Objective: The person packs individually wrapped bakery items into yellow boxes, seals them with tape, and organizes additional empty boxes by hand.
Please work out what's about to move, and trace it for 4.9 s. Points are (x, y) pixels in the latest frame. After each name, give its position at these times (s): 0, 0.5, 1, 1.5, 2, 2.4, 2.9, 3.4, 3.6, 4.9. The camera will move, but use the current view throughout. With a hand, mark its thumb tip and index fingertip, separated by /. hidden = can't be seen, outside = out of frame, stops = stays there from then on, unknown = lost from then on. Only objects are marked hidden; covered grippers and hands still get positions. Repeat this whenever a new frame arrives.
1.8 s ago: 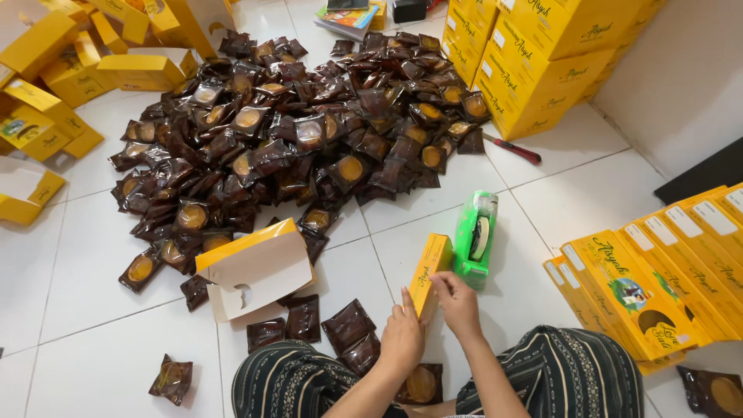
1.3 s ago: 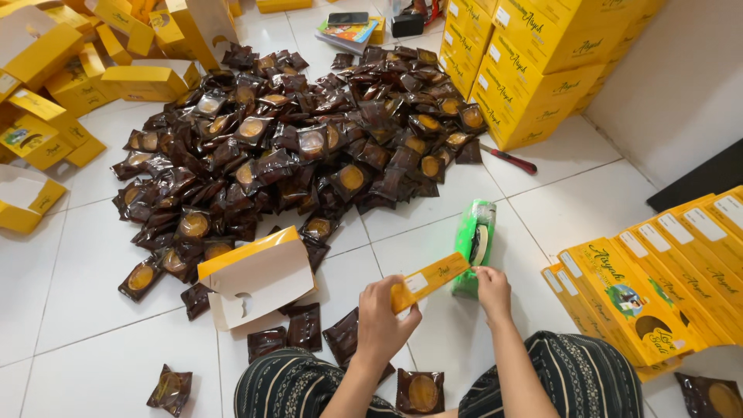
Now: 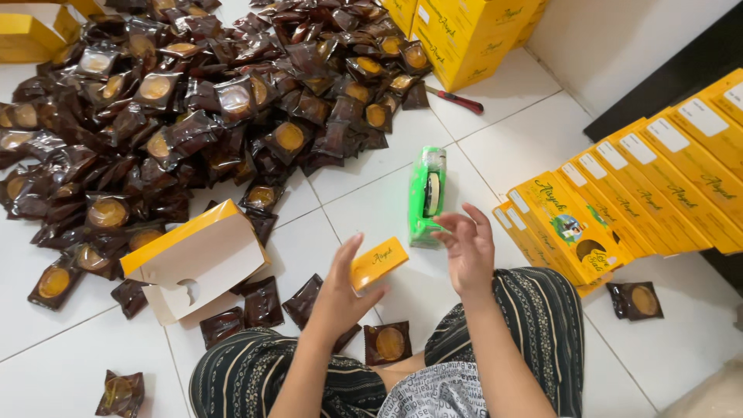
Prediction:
yellow bakery box: (377, 265) (386, 254) (389, 257) (414, 291) (566, 214) (585, 216) stops
yellow bakery box: (195, 261) (195, 261) (195, 261) (195, 261) (195, 261) (195, 261) (191, 248) (215, 218) (225, 212) (298, 204)
left hand: (388, 296)/(361, 238) (395, 273)/(398, 254) (393, 275)/(392, 256) (486, 416)/(507, 397) (420, 300)/(435, 288) (267, 256)/(263, 238) (199, 295)/(201, 297) (205, 251)/(204, 243) (194, 231)/(190, 222) (363, 261)/(351, 239)
right hand: (464, 230)/(467, 209) (430, 253)/(431, 253) (412, 276)/(427, 266) (427, 331)/(434, 275) (558, 230)/(579, 214) (393, 259)/(390, 237) (309, 317)/(297, 298) (239, 314)/(231, 290) (292, 285)/(281, 264) (399, 257)/(402, 242)

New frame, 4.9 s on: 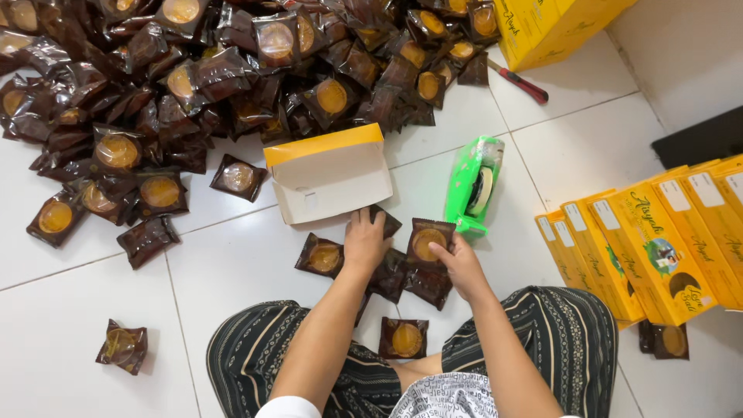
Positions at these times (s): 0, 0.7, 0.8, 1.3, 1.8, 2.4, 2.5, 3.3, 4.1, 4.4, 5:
yellow bakery box: (329, 174) (343, 170) (348, 169) (429, 176) (383, 177) (394, 190) stops
stack of brown wrapped pastries: (430, 243) (403, 242) (403, 234) (405, 205) (368, 213) (365, 226) stops
stack of brown wrapped pastries: hidden hidden hidden hidden hidden (402, 280) (412, 281) (445, 290) (409, 214) (405, 227) (405, 227)
stack of brown wrapped pastries: hidden hidden hidden hidden hidden hidden hidden (365, 285) (365, 285) (371, 278) (425, 278)
left hand: (389, 247)/(381, 222) (330, 222)/(335, 212) (334, 223)/(345, 217) (391, 242)/(409, 230) (332, 224)/(321, 212) (378, 234)/(377, 221) (420, 263)/(405, 244) (414, 254)/(433, 244) (337, 242)/(331, 234) (349, 267)/(334, 244) (407, 272)/(400, 281)
right hand: (431, 250)/(435, 233) (410, 247)/(415, 230) (414, 236)/(415, 217) (402, 206)/(408, 195) (366, 209)/(389, 204) (404, 254)/(405, 238) (422, 296)/(424, 259) (433, 273)/(440, 245) (375, 238)/(389, 225) (380, 301)/(379, 268) (430, 263)/(431, 238)

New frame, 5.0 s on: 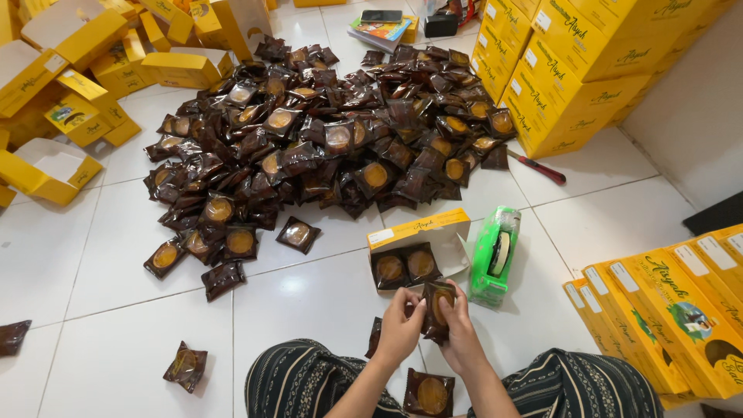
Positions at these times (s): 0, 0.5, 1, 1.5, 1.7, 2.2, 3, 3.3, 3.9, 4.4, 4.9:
yellow bakery box: (419, 248) (419, 248) (406, 250) (404, 262) (403, 273) (414, 283) (449, 299) (446, 298) (443, 304) (455, 287) (452, 285)
stack of brown wrapped pastries: (437, 310) (447, 301) (430, 253) (431, 274) hidden hidden hidden hidden hidden hidden hidden
left hand: (423, 307)/(417, 315) (429, 292)/(429, 287) (376, 285)/(355, 277) (349, 260)/(360, 241) (349, 284)/(357, 268) (397, 310)/(404, 271) (444, 322)/(440, 292) (443, 324)/(438, 296) (443, 334)/(441, 300) (445, 335)/(427, 301) (435, 337)/(442, 303)
right hand: (446, 304)/(449, 286) (451, 304)/(461, 289) (425, 260)/(442, 240) (459, 262)/(452, 234) (451, 282)/(447, 275) (434, 316)/(426, 271) (497, 286)/(499, 286) (491, 303)/(490, 303) (498, 289)/(512, 292) (486, 313)/(486, 311) (498, 294)/(516, 295)

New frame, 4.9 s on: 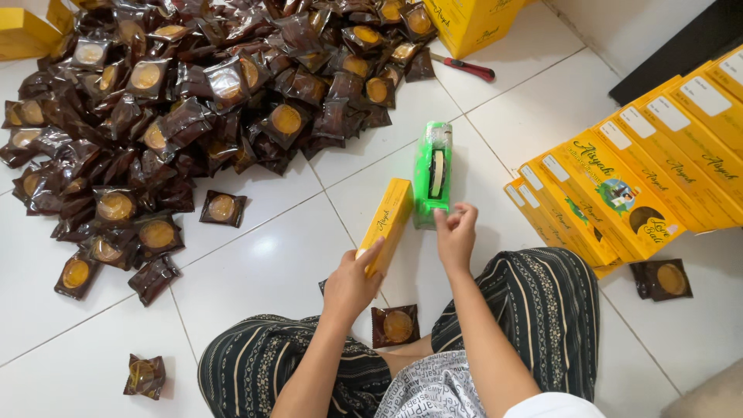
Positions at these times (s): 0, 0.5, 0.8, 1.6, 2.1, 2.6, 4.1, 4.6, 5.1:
yellow bakery box: (385, 226) (378, 238) (385, 234) (379, 236) (389, 235) (401, 298) (629, 182) stops
left hand: (380, 283)/(380, 248) (382, 266)/(381, 246) (381, 270)/(370, 282) (384, 257)/(379, 234) (394, 252)/(388, 233) (464, 380)/(467, 351) unknown
right hand: (440, 218)/(457, 214) (437, 235)/(436, 235) (389, 248)/(402, 220) (442, 212)/(439, 207) (404, 231)/(437, 197) (408, 283)/(399, 265) outside outside (655, 318)/(699, 292)

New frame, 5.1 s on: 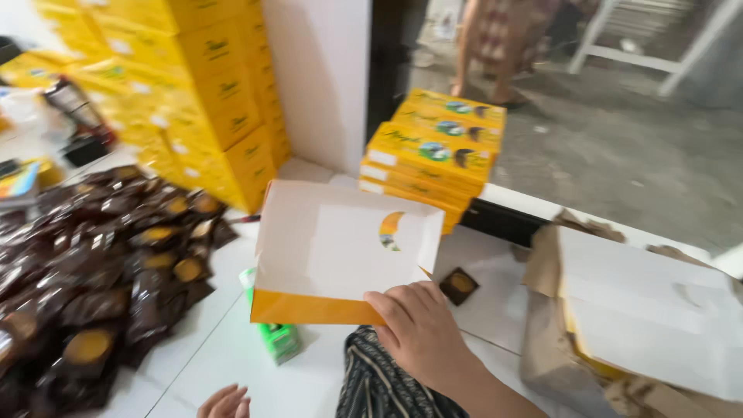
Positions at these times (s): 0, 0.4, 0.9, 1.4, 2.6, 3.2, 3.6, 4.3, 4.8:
yellow bakery box: (345, 253) (207, 329) (208, 384) (209, 314) (193, 382) (193, 382) (200, 378) (195, 376) (200, 369)
stack of brown wrapped pastries: hidden hidden hidden hidden (274, 416) (245, 416) (195, 403) (170, 415) (170, 415)
stack of brown wrapped pastries: hidden hidden hidden hidden hidden hidden outside (240, 414) (209, 384)
right hand: (377, 329)/(369, 304) (255, 366)/(242, 372) (253, 405)/(241, 403) (229, 363)/(224, 359) outside/(297, 415) (249, 406)/(245, 382) (204, 401)/(208, 378) (239, 416)/(244, 397) (209, 383)/(223, 358)

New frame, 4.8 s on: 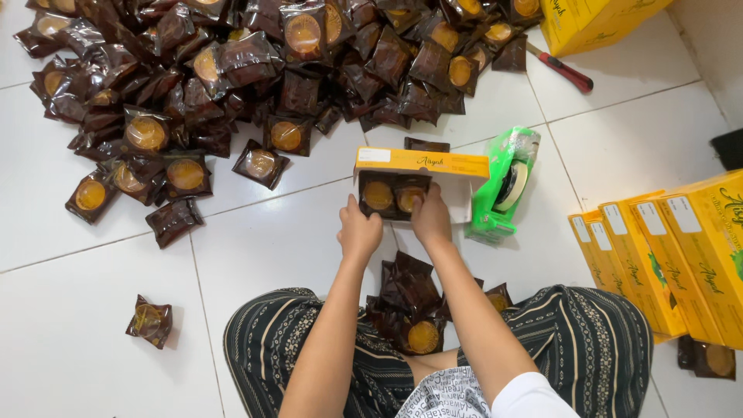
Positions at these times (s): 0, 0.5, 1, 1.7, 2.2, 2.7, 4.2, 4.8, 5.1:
yellow bakery box: (419, 183) (418, 186) (418, 186) (418, 186) (418, 186) (418, 186) (415, 194) (381, 209) (384, 214)
brown wrapped pastry: hidden hidden (460, 268) (468, 246) (452, 246) (504, 247) (446, 209) (416, 224) hidden
brown wrapped pastry: hidden (415, 273) (410, 250) (429, 244) (432, 250) (481, 272) stops
left hand: (372, 224)/(350, 204) (414, 304)/(405, 263) (404, 269)/(408, 251) (417, 234)/(424, 225) (410, 232)/(414, 232) (426, 266)/(426, 246) (364, 207)/(341, 199) (320, 210)/(310, 182) (316, 225)/(332, 208)
right hand: (418, 202)/(438, 189) (427, 231)/(431, 225) (463, 285)/(462, 263) (473, 247)/(474, 241) (458, 256)/(468, 241) (507, 254)/(513, 240) (446, 207)/(464, 190) (429, 222)/(463, 195) (444, 218)/(433, 208)

